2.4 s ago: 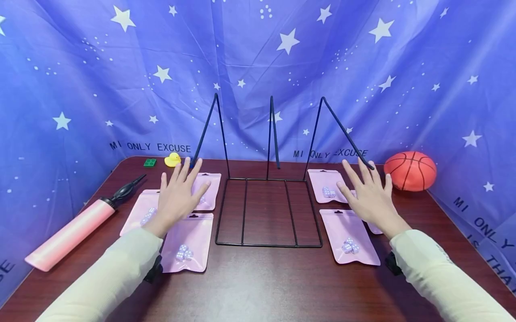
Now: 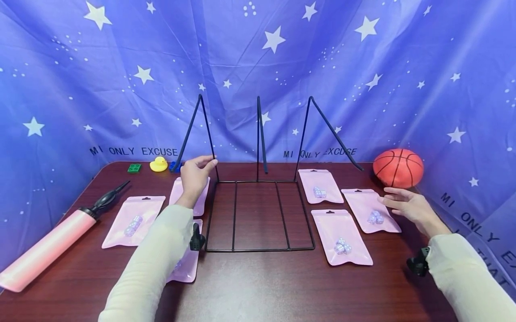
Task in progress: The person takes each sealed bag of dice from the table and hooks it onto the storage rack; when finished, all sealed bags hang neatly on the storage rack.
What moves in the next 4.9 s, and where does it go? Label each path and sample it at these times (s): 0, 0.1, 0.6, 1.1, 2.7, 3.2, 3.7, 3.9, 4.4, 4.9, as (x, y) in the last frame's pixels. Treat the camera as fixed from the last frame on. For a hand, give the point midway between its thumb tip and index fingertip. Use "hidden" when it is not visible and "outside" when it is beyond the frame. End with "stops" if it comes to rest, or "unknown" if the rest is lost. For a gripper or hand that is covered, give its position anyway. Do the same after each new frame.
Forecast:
pink sealed bag of dice: (370, 210) (370, 210) (370, 210) (369, 211) (383, 208) (377, 201) (367, 187) (363, 193) (379, 206) (374, 198)

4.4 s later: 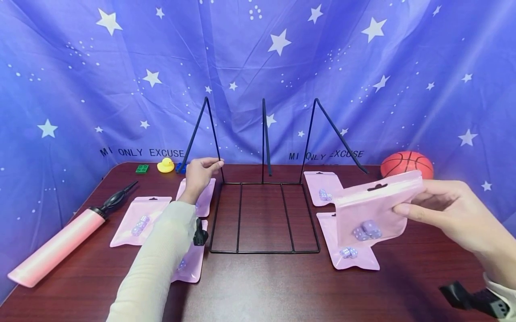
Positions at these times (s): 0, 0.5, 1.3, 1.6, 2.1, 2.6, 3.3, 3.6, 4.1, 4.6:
pink sealed bag of dice: (374, 210) (364, 201) (348, 188) (348, 182) (342, 172) (335, 163) (330, 150) (327, 146) (324, 140) (320, 134)
right hand: (400, 207) (390, 199) (370, 184) (370, 178) (365, 167) (357, 156) (351, 145) (348, 140) (343, 133) (338, 127)

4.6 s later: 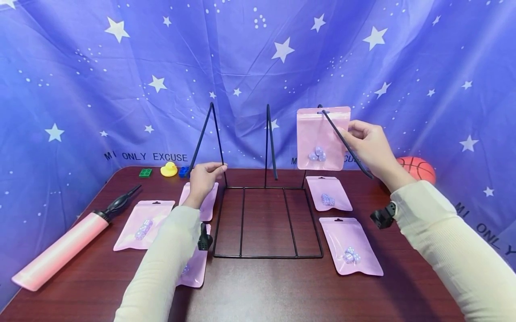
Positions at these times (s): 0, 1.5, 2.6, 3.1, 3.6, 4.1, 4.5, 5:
right hand: (341, 131) (344, 131) (374, 176) (366, 211) (361, 228) (360, 231) (360, 235) (361, 236)

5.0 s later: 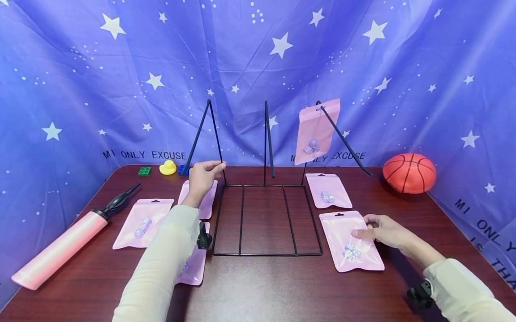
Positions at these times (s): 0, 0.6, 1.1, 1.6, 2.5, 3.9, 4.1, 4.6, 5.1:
pink sealed bag of dice: (351, 241) (354, 239) (356, 236) (355, 233) (367, 218) (352, 185) (348, 180) (343, 169) (335, 160)
right hand: (361, 234) (364, 231) (368, 227) (371, 224) (385, 210) (376, 182) (371, 176) (364, 161) (355, 151)

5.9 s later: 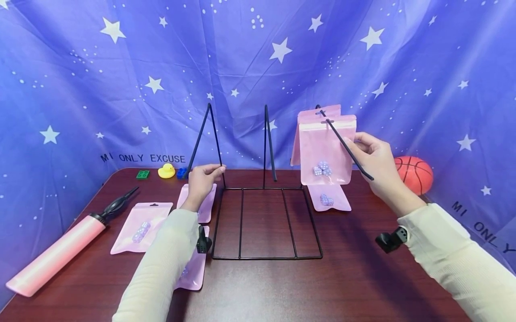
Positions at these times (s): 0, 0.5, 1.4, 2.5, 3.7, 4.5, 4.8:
pink sealed bag of dice: (327, 150) (322, 143) (317, 138) stops
right hand: (345, 140) (341, 135) (336, 131) (367, 151) (345, 185) (342, 189) (344, 191)

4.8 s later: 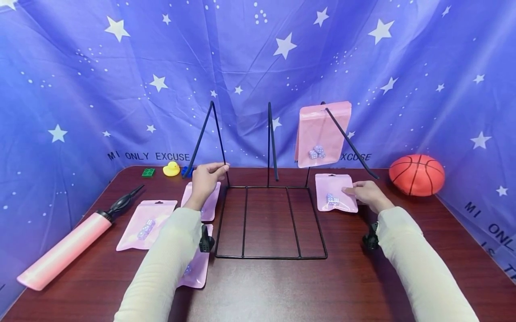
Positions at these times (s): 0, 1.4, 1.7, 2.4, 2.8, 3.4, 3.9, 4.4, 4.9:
pink sealed bag of dice: (335, 193) (384, 181) (380, 196) (382, 210) (371, 198) (355, 182) (347, 170) (337, 158) (331, 149)
right hand: (350, 191) (399, 182) (400, 198) (406, 216) (393, 202) (378, 183) (368, 169) (356, 154) (349, 145)

